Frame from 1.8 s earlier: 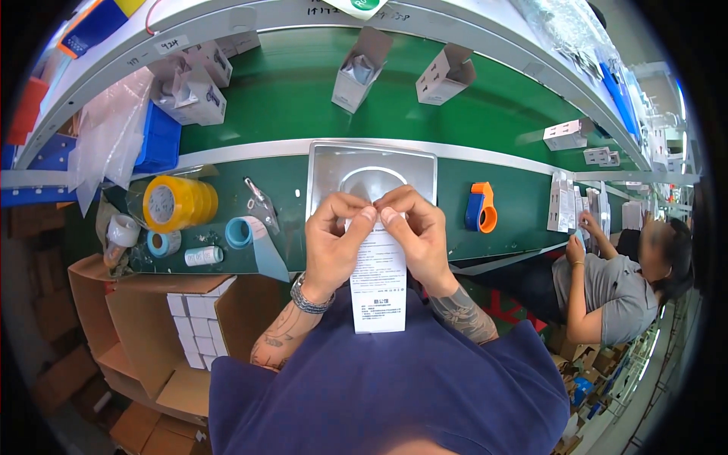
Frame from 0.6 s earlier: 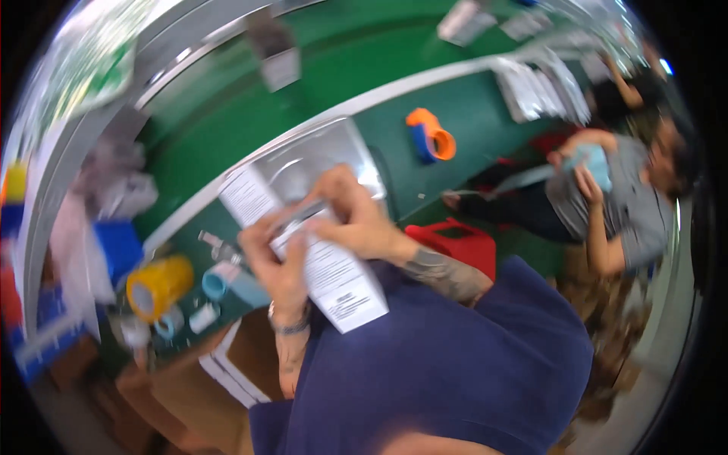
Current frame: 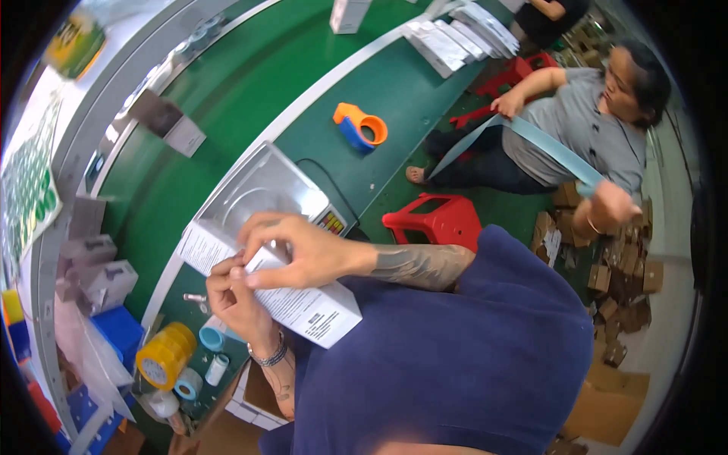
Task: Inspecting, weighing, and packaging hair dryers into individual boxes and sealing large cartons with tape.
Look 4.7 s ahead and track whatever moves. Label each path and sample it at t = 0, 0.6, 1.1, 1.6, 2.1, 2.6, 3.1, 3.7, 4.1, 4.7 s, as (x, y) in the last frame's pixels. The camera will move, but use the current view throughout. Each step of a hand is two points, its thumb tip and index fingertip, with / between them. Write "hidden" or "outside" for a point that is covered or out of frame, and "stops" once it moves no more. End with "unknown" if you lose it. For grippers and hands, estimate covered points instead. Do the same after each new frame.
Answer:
white hair dryer box: (305, 301) (232, 233) (233, 220) stops
white hair dryer box: (179, 131) (170, 155) (199, 161) (308, 300) (303, 317) (284, 173) (266, 187) stops
blue roll of labels: (189, 383) (189, 383) (189, 383) (189, 383) (189, 383) (188, 378) (181, 417) (222, 348) (212, 370) (186, 383)
small white label: hidden hidden hidden hidden hidden hidden hidden hidden (394, 115) (553, 171)
left hand: (242, 272)/(238, 270) (249, 261)/(197, 259) (210, 246)/(161, 241) (241, 263)/(218, 247) (265, 267)/(260, 263) (196, 381)/(187, 382) (197, 409)/(189, 411) (261, 348)/(239, 341) (234, 386)/(209, 365) (188, 378)/(183, 387)
right hand: (262, 279)/(251, 257) (171, 156)/(160, 121) (220, 201)/(205, 138) (262, 254)/(273, 222) (282, 263)/(266, 254) (263, 138)/(256, 130) (231, 284)/(198, 266) (250, 345)/(245, 340) (405, 113)/(395, 108) (554, 176)/(547, 171)

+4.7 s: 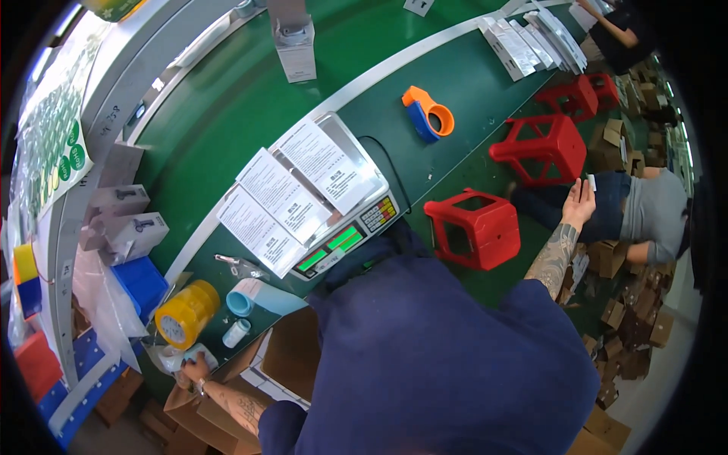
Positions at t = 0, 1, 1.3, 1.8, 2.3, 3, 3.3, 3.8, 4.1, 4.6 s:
white hair dryer box: (296, 51) (296, 51) (296, 51) (296, 51) (206, 122) (335, 303) (348, 315) (328, 310) (270, 246) (279, 202)
white hair dryer box: (419, 6) (419, 6) (419, 6) (419, 6) (419, 6) (419, 6) (419, 6) (419, 6) (419, 6) (314, 62)
small white label: (591, 183) (499, 135) (491, 129) (492, 126) (500, 122) (500, 122) (500, 122) hidden hidden hidden
left hand: (200, 353)/(195, 361) (196, 359)/(190, 364) (200, 394)/(195, 399) (208, 409)/(204, 411) (210, 398)/(192, 400) (270, 288)/(257, 265) (283, 294)/(242, 287) (278, 300)/(262, 301) (226, 245)/(199, 231) (249, 363)/(240, 356)
right hand: (592, 188)/(585, 182) (498, 120)/(497, 122) (486, 123)/(487, 126) (490, 122)/(500, 126) (204, 142)/(188, 122) (289, 284)/(277, 241) (294, 291)/(296, 277) (299, 291)/(274, 275) (303, 69)/(320, 34) (296, 42)/(291, 5)

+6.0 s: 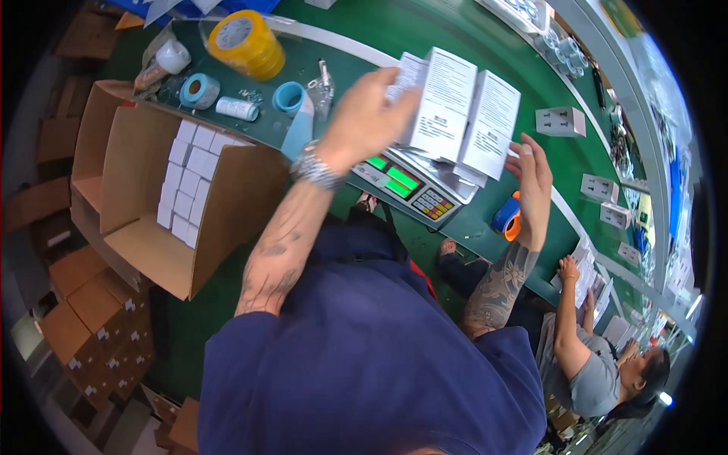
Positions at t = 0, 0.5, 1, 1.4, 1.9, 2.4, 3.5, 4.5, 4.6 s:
white hair dryer box: (407, 77) hidden hidden hidden hidden (405, 97) (121, 196) (151, 185) (151, 179)
white hair dryer box: hidden hidden hidden hidden hidden (429, 107) (105, 161) (156, 176) (156, 170)
white hair dryer box: (466, 176) hidden hidden hidden hidden (470, 125) (132, 126) (175, 137) (176, 131)
white hair dryer box: (441, 106) (192, 111) (149, 150) (175, 133) (161, 148) stops
white hair dryer box: (489, 125) (203, 59) (142, 131) (177, 111) (170, 128) stops
left hand: (409, 95)/(398, 79) (155, 190)/(127, 138) (173, 146)/(160, 154) (191, 127)/(181, 136) (181, 131)/(175, 124) (381, 117)/(371, 93) (116, 224)/(99, 210) (139, 186)/(139, 194) (141, 182)/(141, 190)
right hand: (524, 147)/(518, 139) (350, 94)/(356, 54) (178, 120)/(173, 96) (188, 110)/(194, 88) (232, 82)/(230, 62) (481, 150)/(506, 149) (153, 105)/(165, 115) (176, 115)/(176, 118) (175, 112)/(175, 115)

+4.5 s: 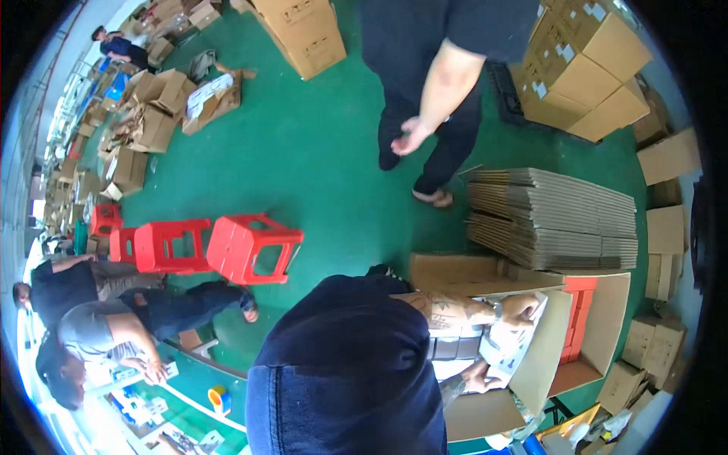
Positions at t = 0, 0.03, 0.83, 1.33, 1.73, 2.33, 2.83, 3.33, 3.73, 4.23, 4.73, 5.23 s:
white hair dryer box: (518, 318) (518, 324) (513, 303) (518, 293) (512, 297) (507, 274) (511, 320) (511, 320) (511, 320) hidden hidden hidden
white hair dryer box: (507, 341) (508, 346) (521, 326) (521, 325) (507, 339) (507, 339) (507, 339) (507, 339) (507, 339) hidden hidden hidden
white hair dryer box: (498, 364) (498, 370) (507, 346) (507, 341) (507, 341) (507, 341) (507, 341) (507, 341) (507, 341) hidden hidden hidden
large cardboard carton of white boxes: (483, 347) (483, 347) (483, 347) (483, 347) (483, 347) (483, 347) (474, 358) (475, 352) (462, 326) (444, 300) stops
left hand: (524, 332)/(525, 322) (523, 334)/(524, 324) (486, 344)/(500, 339) (496, 318)/(504, 321) (517, 302)/(520, 296) (510, 278)/(525, 283) (508, 291)/(531, 301) (464, 246)/(502, 247) (503, 229)/(534, 249) (450, 287)/(462, 292) (430, 279)/(441, 279) (453, 280)/(467, 296)
right hand: (500, 382)/(505, 371) (501, 384)/(506, 374) (497, 371)/(504, 357) (387, 454)/(409, 450) (321, 436)/(336, 435) (349, 425)/(365, 430) (394, 435)/(399, 447) (422, 410)/(422, 412) (371, 343)/(366, 346) (436, 293)/(436, 302) (465, 341)/(465, 352) (444, 332)/(439, 330)

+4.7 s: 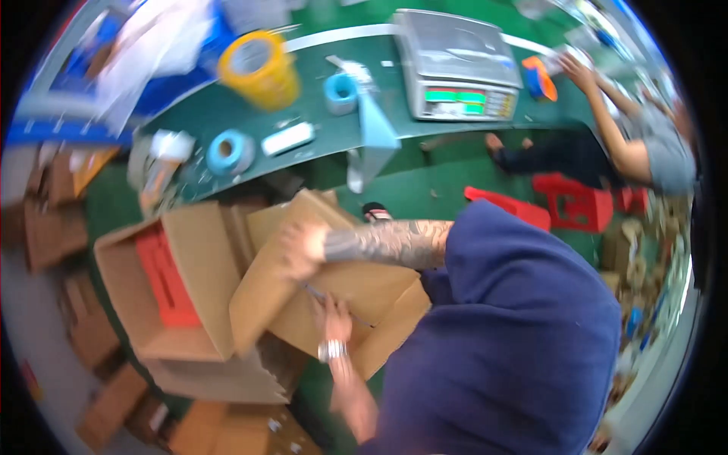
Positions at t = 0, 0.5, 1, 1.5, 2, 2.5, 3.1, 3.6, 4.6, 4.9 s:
large cardboard carton of white boxes: (324, 290) (323, 280) (321, 277) (321, 279) (322, 272) (326, 266) stops
orange and blue tape dispenser: (539, 78) (539, 78) (544, 84) (567, 89) (346, 296) (327, 292) (348, 262) (395, 212) (425, 229) (417, 274)
left hand: (345, 307)/(332, 302) (319, 305)/(299, 296) (306, 300)/(284, 299) (316, 302)/(292, 300) (323, 291)/(300, 290) (316, 307)/(311, 297) (283, 329)/(285, 328) (289, 333)/(280, 333) (387, 212)/(383, 218) (391, 248)/(396, 253)
right hand: (287, 266)/(276, 242) (313, 263)/(315, 252) (542, 110)/(541, 116) (563, 94)/(563, 96) (353, 284)/(360, 273) (342, 284)/(345, 267) (353, 264)/(363, 246) (396, 218)/(407, 199) (420, 229)/(435, 228) (421, 279)/(430, 283)

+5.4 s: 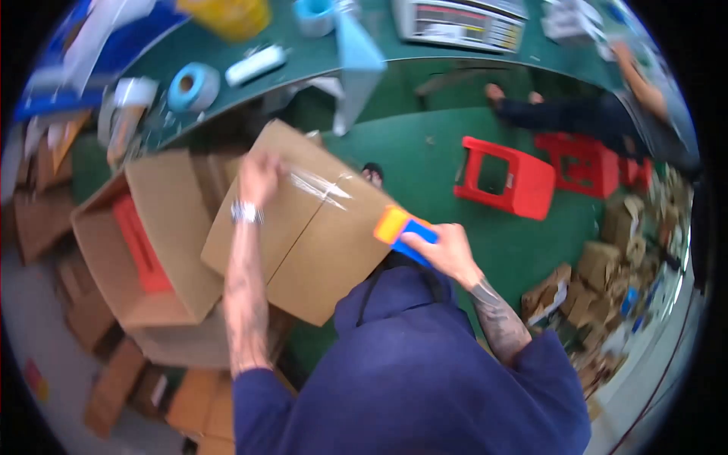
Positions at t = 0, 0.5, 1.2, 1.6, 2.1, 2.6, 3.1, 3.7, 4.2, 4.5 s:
orange and blue tape dispenser: (406, 234) (387, 224) (438, 253) (448, 214) (296, 233) (296, 233) (296, 233) (321, 265) (349, 316) (368, 299)
left hand: (277, 162)/(283, 168) (260, 124)/(265, 129) (257, 138)/(254, 137) (286, 132)/(261, 135) (286, 122)/(267, 120) (217, 204)/(213, 202) (241, 273)/(238, 276) (300, 314)/(296, 298) (312, 319)/(315, 316) (254, 299)/(256, 300)
right hand: (400, 243)/(415, 247) (391, 224)/(399, 235) (435, 253)/(446, 263) (437, 226)/(446, 227) (305, 206)/(313, 185) (401, 198)/(398, 188) (334, 113)/(343, 111) (335, 278)/(336, 260) (357, 332)/(371, 312) (371, 307)/(388, 297)

